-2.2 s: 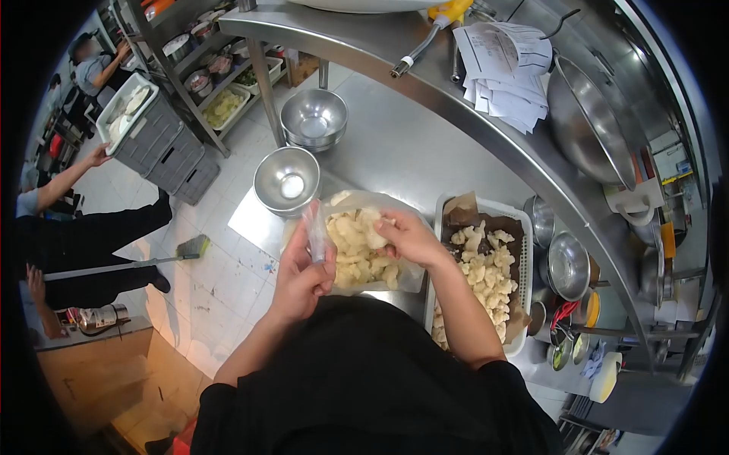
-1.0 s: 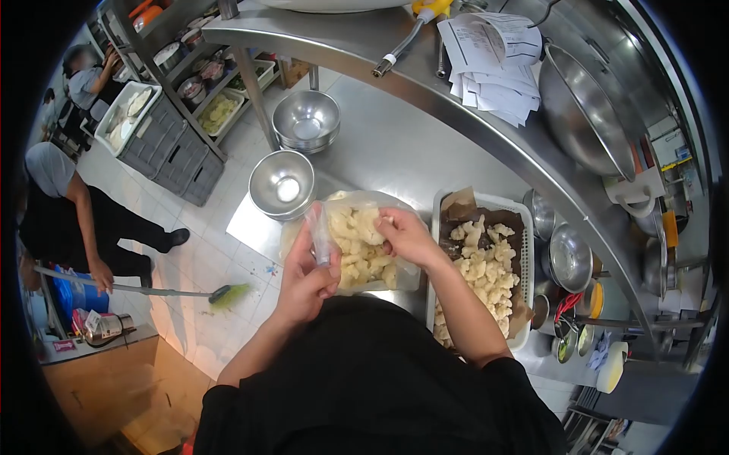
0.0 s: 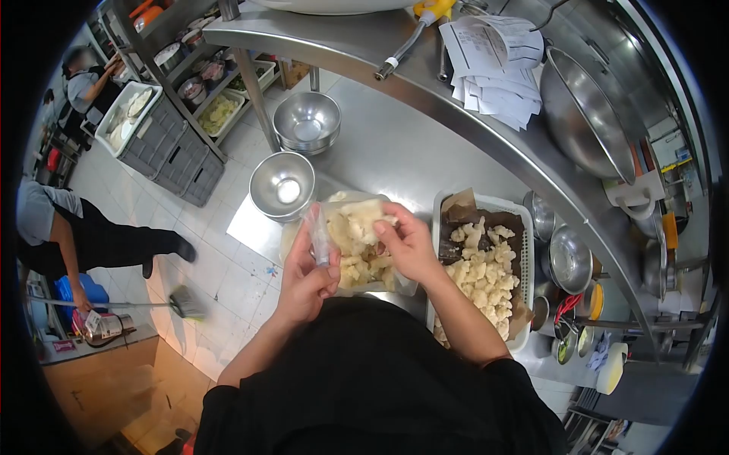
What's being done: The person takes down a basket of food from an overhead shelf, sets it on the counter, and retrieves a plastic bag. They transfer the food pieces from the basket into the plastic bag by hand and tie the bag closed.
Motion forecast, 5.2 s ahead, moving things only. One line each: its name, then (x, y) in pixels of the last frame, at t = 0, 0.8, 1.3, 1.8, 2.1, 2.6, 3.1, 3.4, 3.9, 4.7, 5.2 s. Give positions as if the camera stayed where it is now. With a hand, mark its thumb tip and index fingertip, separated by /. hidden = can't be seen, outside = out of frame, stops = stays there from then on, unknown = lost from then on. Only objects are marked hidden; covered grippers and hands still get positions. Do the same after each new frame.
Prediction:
clear plastic bag: (351, 245) (378, 252) (379, 254) (371, 254) (365, 254) (377, 254) (405, 249) (422, 256) (420, 252) (416, 254) (415, 256)
handful of pale battered food pieces: hidden (471, 236) (469, 238) (435, 256) (374, 245) hidden hidden hidden hidden hidden hidden
left hand: (334, 270)/(316, 206) (344, 285)/(322, 216) (349, 294)/(327, 226) (352, 294)/(333, 223) (340, 299)/(323, 226) (335, 284)/(323, 211) (335, 266)/(342, 212) (359, 285)/(354, 219) (355, 293)/(342, 228) (360, 297)/(346, 229) unknown
right hand: (373, 224)/(369, 207) (481, 215)/(488, 206) (457, 235)/(480, 224) (426, 255)/(438, 228) (378, 250)/(379, 218) (444, 208)/(441, 200) (492, 175)/(481, 168) (500, 239)/(506, 237) (493, 240)/(512, 242) (481, 248)/(502, 239) (480, 246)/(500, 242)

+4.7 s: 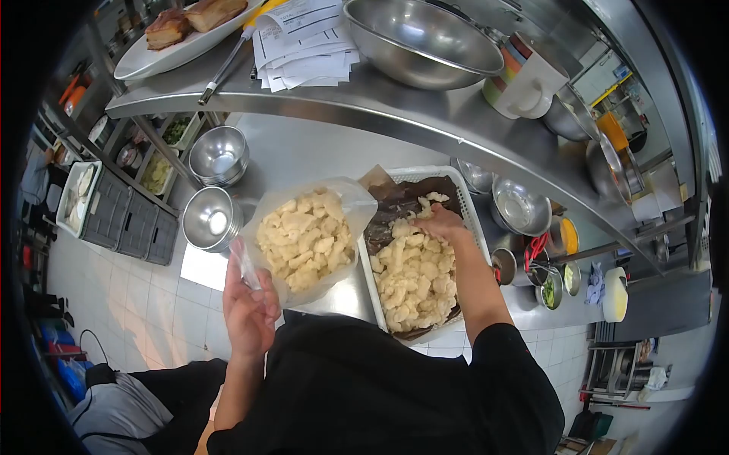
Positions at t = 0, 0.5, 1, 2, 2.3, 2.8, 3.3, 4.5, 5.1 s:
clear plastic bag: (305, 240) (305, 242) (304, 244) (302, 237) (304, 240) (302, 232) (305, 244) (290, 237) (304, 240)
handful of pale battered food pieces: hidden hidden (427, 232) (426, 247) (449, 217) (288, 263) hidden hidden hidden
handful of pale battered food pieces: hidden hidden hidden hidden hidden (381, 240) (382, 243) (284, 254) hidden
right hand: (411, 220)/(435, 205) (409, 218)/(435, 209) (414, 224)/(431, 224) (428, 261)/(422, 243) (435, 226)/(438, 207) (291, 282)/(272, 258) (383, 256)/(383, 217) (289, 263)/(287, 238) (425, 199)/(433, 187)

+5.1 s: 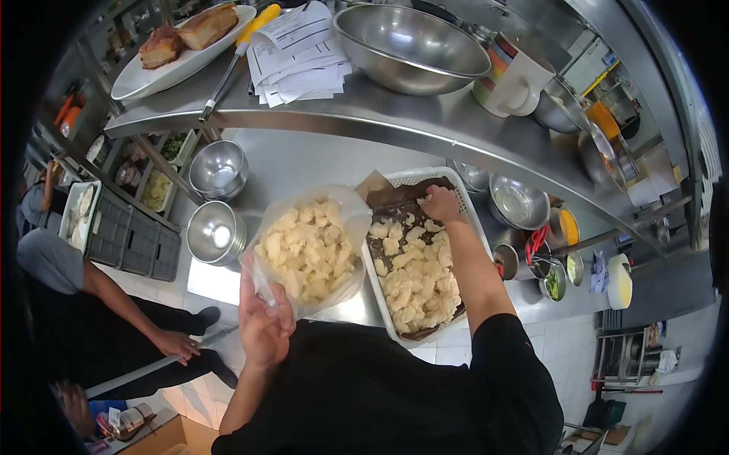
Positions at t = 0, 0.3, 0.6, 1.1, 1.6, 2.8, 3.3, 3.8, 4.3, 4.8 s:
clear plastic bag: (309, 248) (309, 247) (310, 250) (307, 249) (305, 251) (314, 250) (316, 251) (324, 259) (304, 280) (299, 295)
handful of pale battered food pieces: (428, 198) (405, 218) (382, 230) (390, 231) (425, 206) hidden hidden hidden hidden hidden
handful of pale battered food pieces: hidden hidden hidden hidden hidden (439, 245) (418, 244) (439, 231) (373, 246) (303, 246)
left hand: (270, 306)/(250, 251) (273, 303)/(249, 251) (277, 298)/(258, 245) (276, 302)/(256, 246) (280, 298)/(260, 245) (279, 296)/(257, 244) (286, 294)/(262, 245) (301, 317)/(268, 269) (291, 328)/(265, 281) (286, 332)/(255, 285)
right hand: (424, 200)/(430, 188) (399, 224)/(412, 213) (374, 249)/(383, 214) (387, 234)/(390, 217) (432, 194)/(434, 181) (431, 233)/(451, 227) (416, 260)/(414, 232) (433, 240)/(427, 218) (349, 266)/(360, 215) (300, 262)/(297, 213)

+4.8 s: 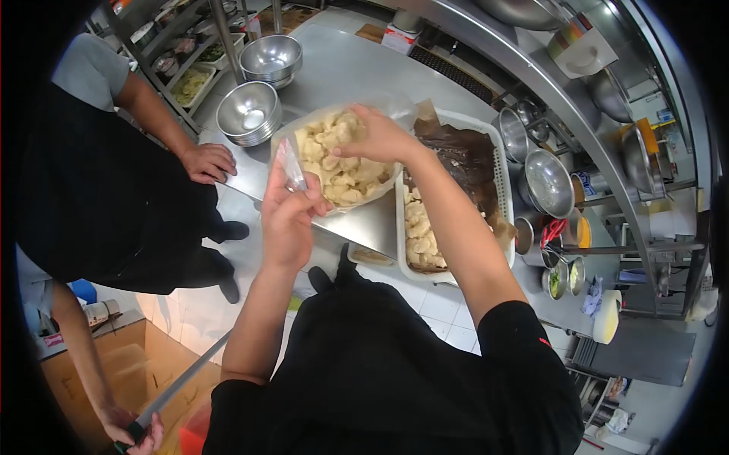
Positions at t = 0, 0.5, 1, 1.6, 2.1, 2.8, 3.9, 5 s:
clear plastic bag: (339, 159) (363, 153) (383, 155) (369, 138) (350, 134) (380, 139) stops
handful of pale battered food pieces: hidden (417, 236) (418, 231) (463, 176) (350, 132) hidden hidden hidden
handful of pale battered food pieces: hidden hidden hidden hidden hidden (463, 229) (483, 170) hidden
left hand: (312, 191)/(291, 141) (333, 182)/(304, 132) (356, 175)/(314, 137) (343, 164)/(309, 121) (326, 168)/(305, 122) (336, 159)/(312, 114) (333, 165)/(309, 121) (330, 160)/(310, 121)
right hand: (339, 147)/(349, 103) (415, 256)/(407, 212) (421, 250)/(409, 215) (452, 186)/(453, 157) (341, 153)/(355, 104) (454, 245)/(463, 203) (475, 188)/(478, 158) (475, 247)/(466, 204)

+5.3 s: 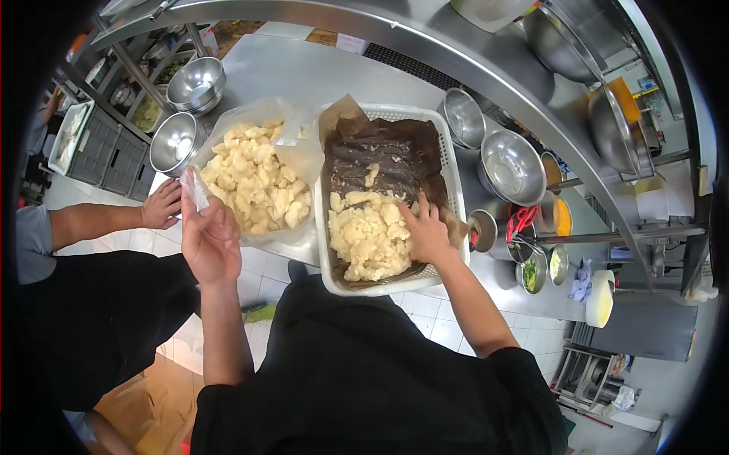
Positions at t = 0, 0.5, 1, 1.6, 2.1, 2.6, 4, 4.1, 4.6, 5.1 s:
clear plastic bag: (256, 173) (254, 176) (254, 176) (235, 170) (249, 175) (264, 173) (265, 179) (262, 180) (250, 181) (239, 177)
handful of pale battered food pieces: (400, 225) (415, 224) (399, 230) (250, 174) hidden hidden hidden hidden hidden hidden
handful of pale battered food pieces: hidden hidden hidden hidden hidden (403, 234) (390, 232) (394, 233) (392, 198) (219, 169)
left hand: (205, 207)/(195, 167) (200, 215)/(191, 176) (200, 214)/(190, 173) (196, 217)/(189, 172) (198, 214)/(193, 167) (207, 203)/(196, 164) (218, 213)/(206, 172) (215, 215)/(203, 174) (207, 219)/(197, 176) (202, 222)/(189, 177)
right hand: (416, 240)/(402, 195) (417, 231)/(415, 207) (400, 240)/(396, 217) (244, 190)/(243, 149) (347, 215)/(353, 192) (421, 246)/(421, 228) (388, 250)/(386, 214) (397, 250)/(392, 214) (389, 216)/(377, 169) (213, 189)/(229, 149)

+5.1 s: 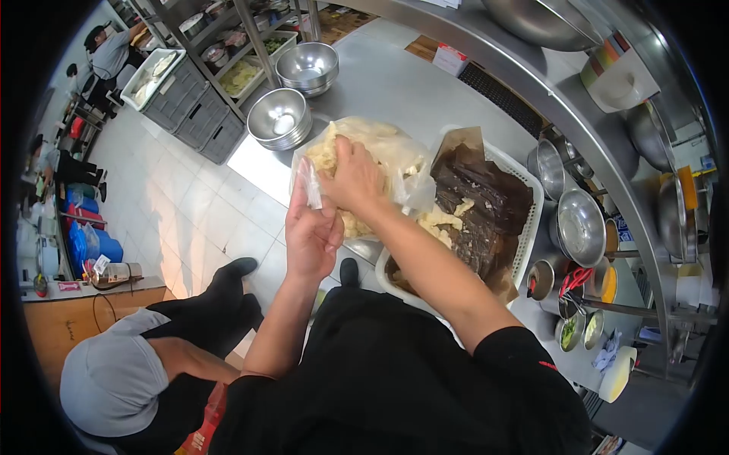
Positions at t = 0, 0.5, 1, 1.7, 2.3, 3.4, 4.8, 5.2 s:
clear plastic bag: (364, 173) (366, 178) (375, 180) (375, 183) (376, 185) (371, 186) stops
handful of pale battered food pieces: (328, 156) (364, 169) (364, 169) (364, 169) (364, 169) (364, 169) hidden hidden
handful of pale battered food pieces: hidden (431, 241) (431, 241) (434, 242) (442, 250) (485, 207) (345, 154) (356, 165)
left hand: (319, 205)/(308, 156) (329, 198)/(315, 147) (314, 190)/(300, 146) (324, 199)/(311, 154) (326, 200)/(314, 157) (323, 207)/(311, 161) (323, 186)/(305, 142) (314, 184)/(298, 140)
right hand: (319, 173)/(343, 140) (406, 185)/(435, 134) (474, 175)/(470, 162) (416, 226)/(426, 204) (428, 250)/(412, 227) (486, 210)/(486, 183) (356, 138)/(366, 120) (382, 154)/(390, 151)

